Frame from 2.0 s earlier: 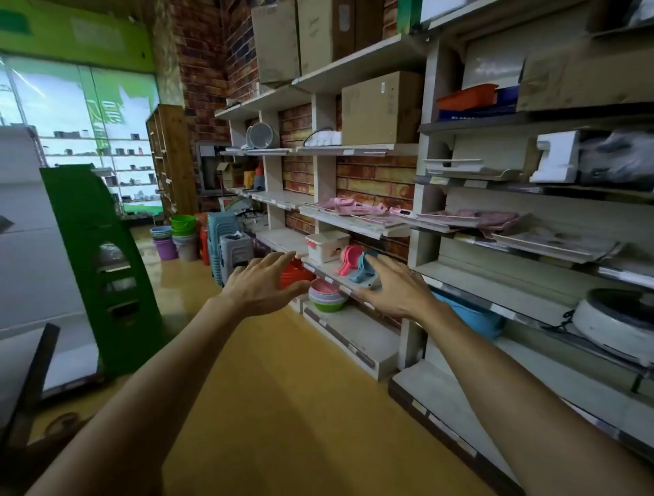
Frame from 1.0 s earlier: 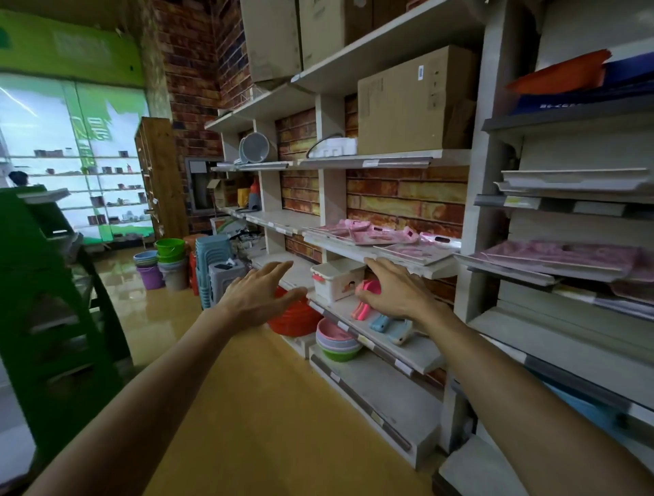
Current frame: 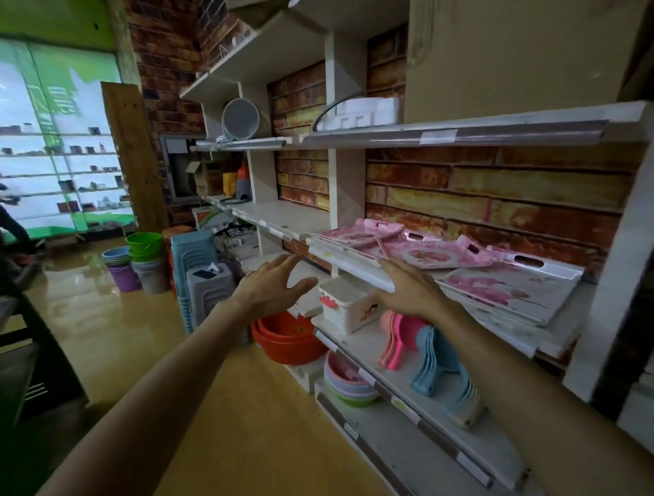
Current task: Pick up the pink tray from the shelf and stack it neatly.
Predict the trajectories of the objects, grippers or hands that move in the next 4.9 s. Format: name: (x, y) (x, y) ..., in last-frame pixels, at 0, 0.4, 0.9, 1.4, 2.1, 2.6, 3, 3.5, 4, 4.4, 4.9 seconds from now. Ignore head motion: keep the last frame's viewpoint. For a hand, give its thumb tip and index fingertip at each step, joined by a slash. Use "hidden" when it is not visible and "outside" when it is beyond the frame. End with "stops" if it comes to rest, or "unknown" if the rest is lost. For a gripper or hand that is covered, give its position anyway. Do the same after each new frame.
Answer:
pink peony-print tray: (357, 235) (357, 235) (357, 235) (357, 235) (353, 233) (363, 218) (362, 212) (351, 228) (349, 233) stops
left hand: (317, 278)/(303, 250) (301, 249)/(297, 231) (305, 231)/(306, 223) (318, 222)/(321, 218) (330, 219)/(335, 217) (336, 212)/(338, 215) (337, 209)/(340, 212) (330, 221)/(328, 224) (331, 227)/(327, 229) (331, 228)/(329, 229) (357, 221)/(358, 224)
right hand: (371, 291)/(379, 256) (350, 251)/(363, 232) (348, 234)/(355, 231) (355, 231)/(363, 232) (360, 239)/(357, 241) (368, 218)/(362, 222) (367, 216)/(368, 219) (358, 228)/(364, 234) (359, 233)/(366, 237) (357, 233)/(366, 236) (375, 222)/(376, 226)

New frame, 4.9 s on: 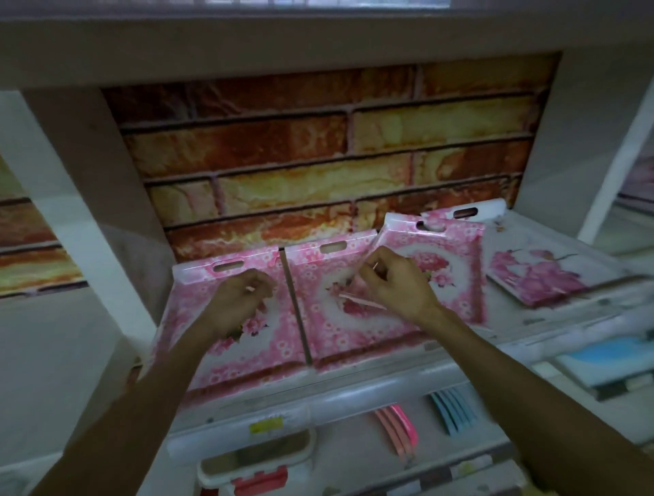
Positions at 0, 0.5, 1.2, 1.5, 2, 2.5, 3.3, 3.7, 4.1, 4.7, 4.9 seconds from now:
pink peony-print tray: (429, 273) (420, 272) (419, 264) (414, 238) (346, 243) (241, 270) (229, 316) stops
pink peony-print tray: (345, 303) (345, 303) (345, 303) (345, 303) (345, 303) (345, 303) (345, 303) (345, 303) (345, 303) (345, 303) (366, 294)
left hand: (270, 284)/(273, 289) (370, 270)/(368, 277) (369, 250)/(368, 254) (352, 238)/(348, 246) (280, 249)/(274, 260) (172, 284)/(161, 303) (163, 336)/(150, 354) (166, 338)/(153, 354) (213, 289)/(204, 289) (315, 262)/(317, 266) (319, 263)/(319, 266)
right hand: (361, 265)/(370, 273) (458, 251)/(465, 260) (493, 244)/(497, 247) (486, 218)/(481, 240) (409, 216)/(410, 231) (304, 232)/(307, 245) (283, 276)/(291, 283) (279, 283)/(289, 288) (315, 270)/(317, 279) (410, 281)/(429, 280) (409, 290)/(430, 294)

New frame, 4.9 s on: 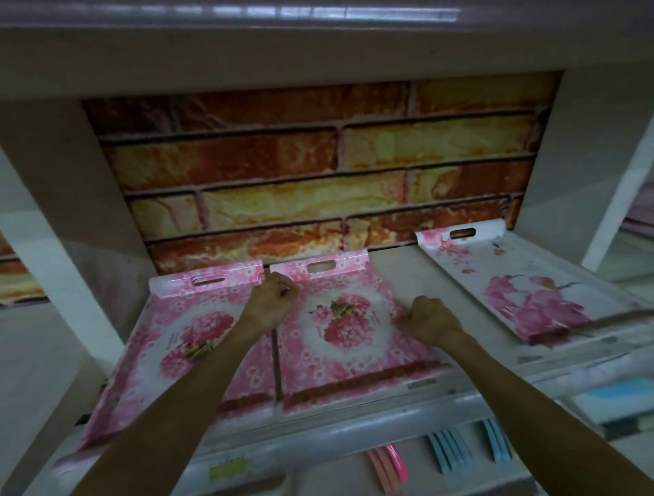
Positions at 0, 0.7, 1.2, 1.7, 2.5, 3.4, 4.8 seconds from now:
pink peony-print tray: (343, 323) (355, 296) (353, 269) (282, 279) (200, 334) (219, 326) (219, 326)
left hand: (297, 286)/(297, 290) (285, 265)/(280, 262) (276, 224)/(273, 221) (217, 250)/(214, 249) (127, 334)/(130, 331) (159, 316)/(161, 309) (476, 282)/(482, 287)
right hand: (394, 318)/(416, 323) (405, 278)/(429, 295) (424, 270)/(441, 294) (347, 275)/(362, 296) (256, 321)/(268, 339) (266, 306)/(288, 317) (590, 244)/(594, 254)

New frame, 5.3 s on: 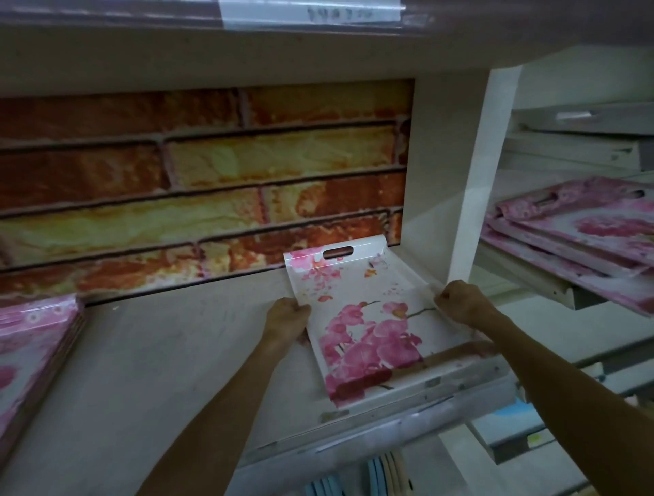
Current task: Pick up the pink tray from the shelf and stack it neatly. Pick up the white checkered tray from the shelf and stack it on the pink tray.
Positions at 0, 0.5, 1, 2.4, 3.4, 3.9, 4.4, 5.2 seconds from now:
white tray with pink orchids: (375, 321) (318, 326) (245, 349) (298, 368) stops
left hand: (305, 309)/(313, 321) (239, 293)/(237, 306) (172, 328)/(164, 338) (238, 273)/(248, 280) outside outside outside outside
right hand: (438, 295)/(447, 302) (388, 292)/(398, 313) (314, 316)/(329, 330) (363, 318)/(372, 333) outside outside outside outside

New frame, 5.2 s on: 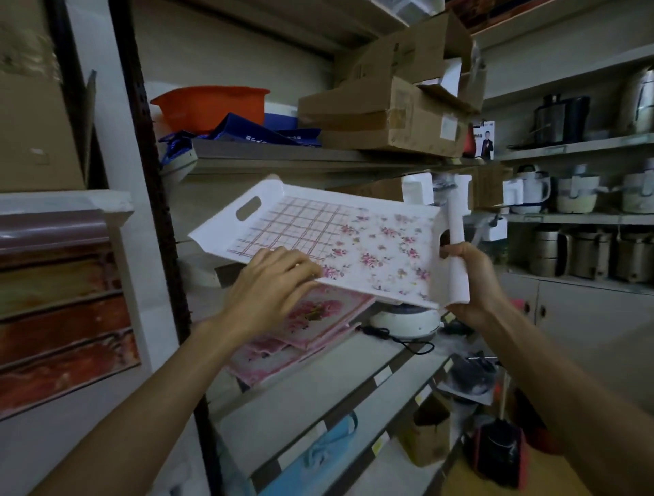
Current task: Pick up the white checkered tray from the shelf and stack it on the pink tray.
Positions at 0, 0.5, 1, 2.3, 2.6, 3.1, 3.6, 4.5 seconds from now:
white checkered tray with small flowers: (337, 243) (293, 316) (176, 389) outside outside outside outside outside
left hand: (315, 283)/(315, 276) (282, 417)/(284, 402) outside outside outside outside outside outside
right hand: (442, 252)/(428, 243) (424, 331)/(406, 316) (293, 384)/(277, 369) outside outside outside outside outside

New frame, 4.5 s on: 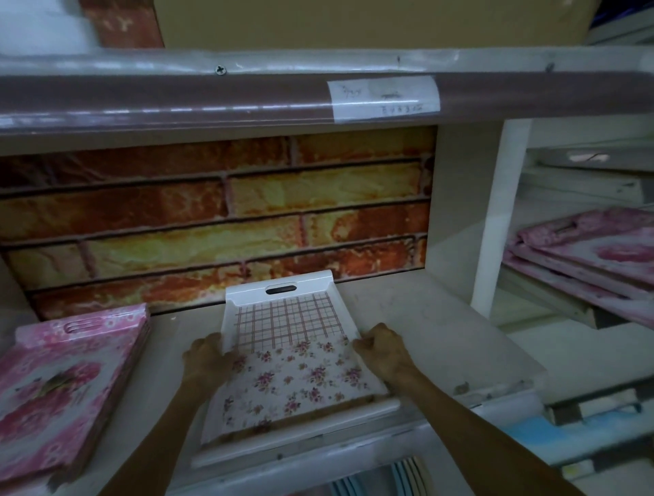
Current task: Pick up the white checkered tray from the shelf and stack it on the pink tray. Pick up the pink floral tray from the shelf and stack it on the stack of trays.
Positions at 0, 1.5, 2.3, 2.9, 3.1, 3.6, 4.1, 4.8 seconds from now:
white checkered tray with small flowers: (292, 358) (494, 290) stops
pink and white magnolia tray: (601, 156) outside outside outside outside outside outside (605, 323)
left hand: (235, 352)/(224, 342) outside outside outside outside outside outside/(651, 262) (506, 288)/(504, 296)
right hand: (355, 339)/(366, 343) outside outside outside outside outside outside outside

